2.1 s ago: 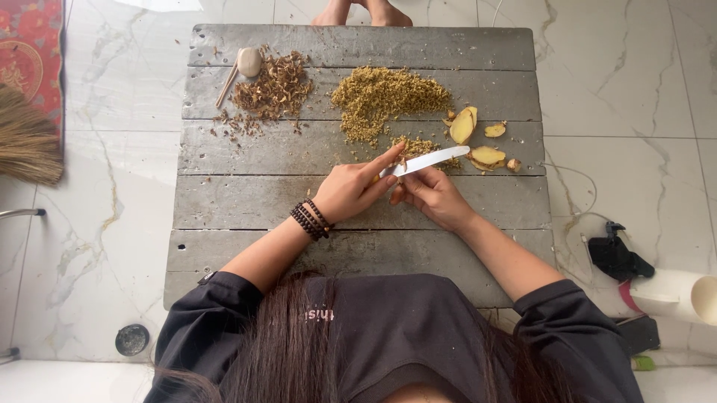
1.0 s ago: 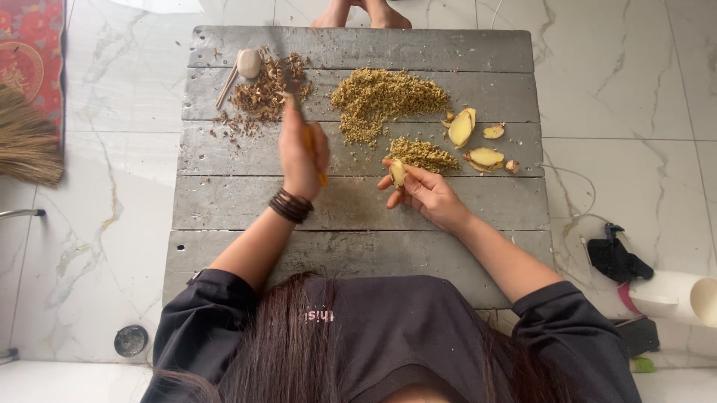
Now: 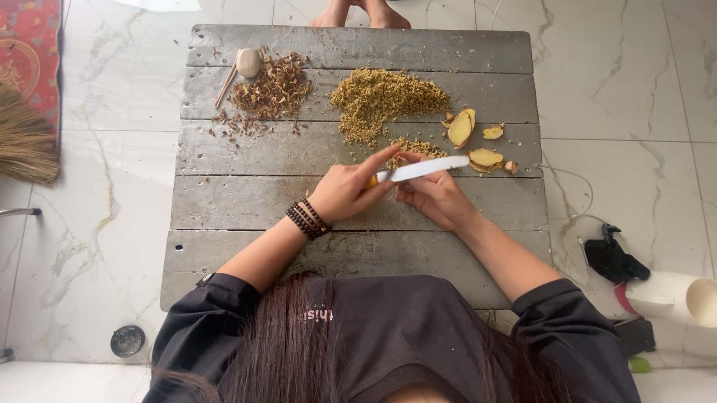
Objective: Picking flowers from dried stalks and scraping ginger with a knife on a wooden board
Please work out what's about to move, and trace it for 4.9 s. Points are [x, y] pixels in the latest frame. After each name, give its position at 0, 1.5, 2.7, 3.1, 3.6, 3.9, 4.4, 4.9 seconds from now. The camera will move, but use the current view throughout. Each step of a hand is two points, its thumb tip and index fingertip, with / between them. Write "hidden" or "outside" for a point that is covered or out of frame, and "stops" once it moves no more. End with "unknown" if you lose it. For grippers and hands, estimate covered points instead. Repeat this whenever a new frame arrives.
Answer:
right hand: [412, 171]/[397, 152] [412, 174]/[404, 150] [413, 175]/[405, 153] [414, 173]/[405, 150] [413, 171]/[405, 151] [415, 171]/[401, 149] [417, 175]/[408, 150] [419, 167]/[422, 144]

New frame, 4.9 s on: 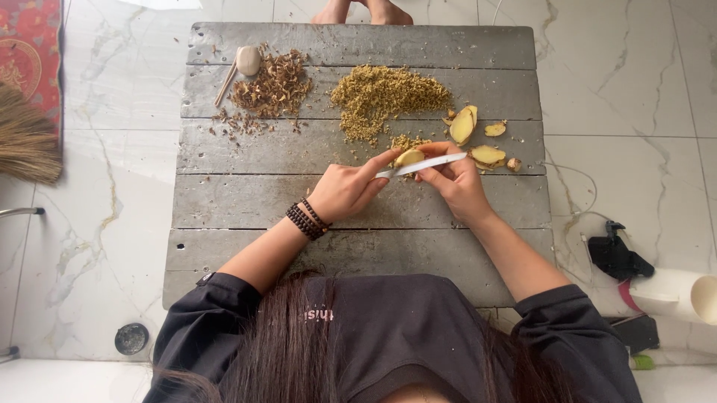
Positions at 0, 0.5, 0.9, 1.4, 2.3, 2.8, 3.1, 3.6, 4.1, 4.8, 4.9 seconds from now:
small ginger piece with skin: [410, 158] [406, 161] [415, 166] [417, 171] [416, 172] [416, 170] [416, 169] [419, 170] [411, 172] stops
left hand: [381, 178]/[394, 148] [383, 175]/[393, 151] [386, 186]/[400, 152] [380, 206]/[406, 166] [387, 198]/[404, 152] [389, 209]/[406, 165] [386, 217]/[405, 173] [383, 215]/[405, 169] [381, 207]/[395, 165] [382, 213]/[398, 169] [380, 214]/[393, 168]
right hand: [419, 167]/[422, 144] [415, 168]/[418, 150] [410, 172]/[415, 164] [411, 177]/[412, 176] [413, 175]/[414, 174] [414, 175]/[413, 173] [416, 173]/[415, 172] [417, 172]/[417, 169] [406, 180]/[409, 175] [407, 178]/[411, 178] [410, 176]/[415, 178]

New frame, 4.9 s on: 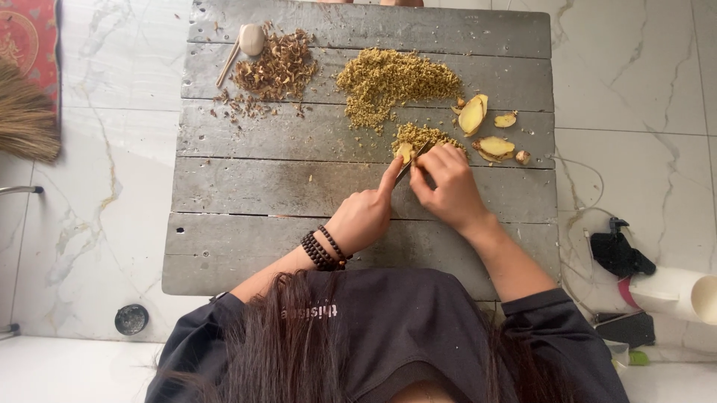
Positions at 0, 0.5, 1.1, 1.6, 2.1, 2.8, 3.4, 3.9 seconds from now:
knife with yellow handle: [408, 166] [423, 175] [420, 172] [415, 178] [414, 183] stops
left hand: [382, 205]/[397, 158] [406, 186]/[415, 140] [406, 185]/[419, 146] [401, 191]/[416, 155] [399, 193]/[417, 151] [402, 193]/[420, 155] stops
right hand: [414, 167]/[420, 169] [436, 168]/[425, 163] [428, 176]/[422, 175] [421, 182]/[415, 193] [419, 182]/[414, 195] [416, 186]/[408, 190] [416, 182]/[408, 188] [418, 185]/[410, 196]

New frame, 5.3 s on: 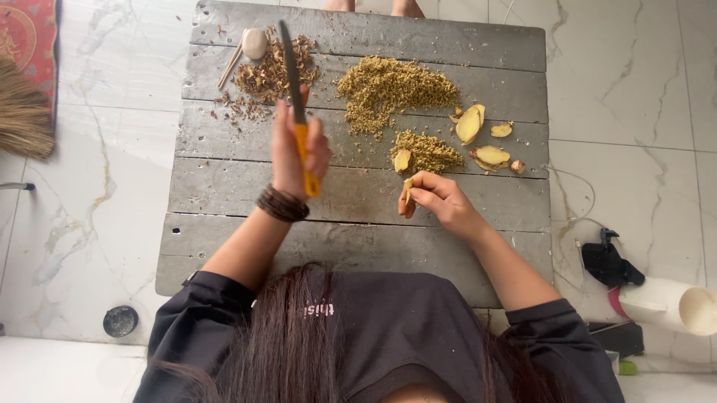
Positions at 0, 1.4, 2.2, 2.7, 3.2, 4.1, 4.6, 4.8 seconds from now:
knife with yellow handle: [298, 110] [290, 115] [398, 169] [344, 137] [286, 100] [411, 196] stops
small ginger piece with skin: [408, 188] [412, 181] [413, 181] [417, 176] [419, 174] [411, 186] hidden hidden
left hand: [291, 94]/[328, 91] [279, 105]/[311, 96] [387, 185]/[396, 146] [339, 156]/[332, 147] [289, 108]/[270, 77] [399, 205]/[416, 165] stops
right hand: [413, 191]/[402, 200] [418, 178]/[412, 166] [421, 177]/[415, 162] [423, 173]/[419, 158] [425, 173]/[421, 155] [423, 178]/[419, 159] [421, 184]/[412, 164] [420, 187]/[410, 166]

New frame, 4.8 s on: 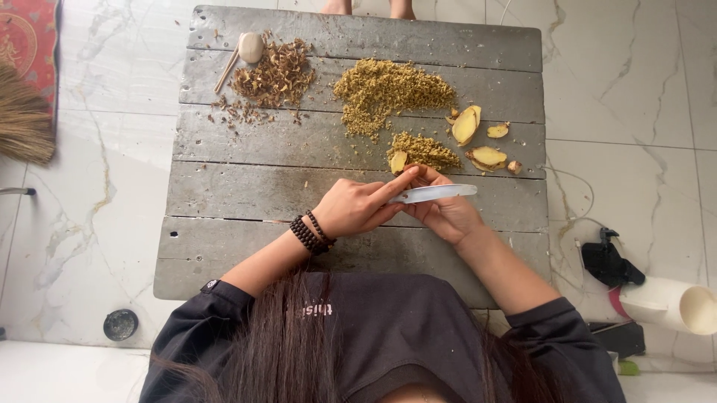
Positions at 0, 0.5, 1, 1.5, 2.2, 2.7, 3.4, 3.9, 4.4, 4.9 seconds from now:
knife with yellow handle: [410, 196] [406, 182] [400, 176] [397, 184] [400, 186] [404, 181] [405, 191] stops
left hand: [399, 204]/[416, 169] [395, 194]/[407, 156] [389, 191]/[402, 162] [386, 199]/[397, 160] [388, 199]/[402, 163] [389, 197]/[406, 163] stops

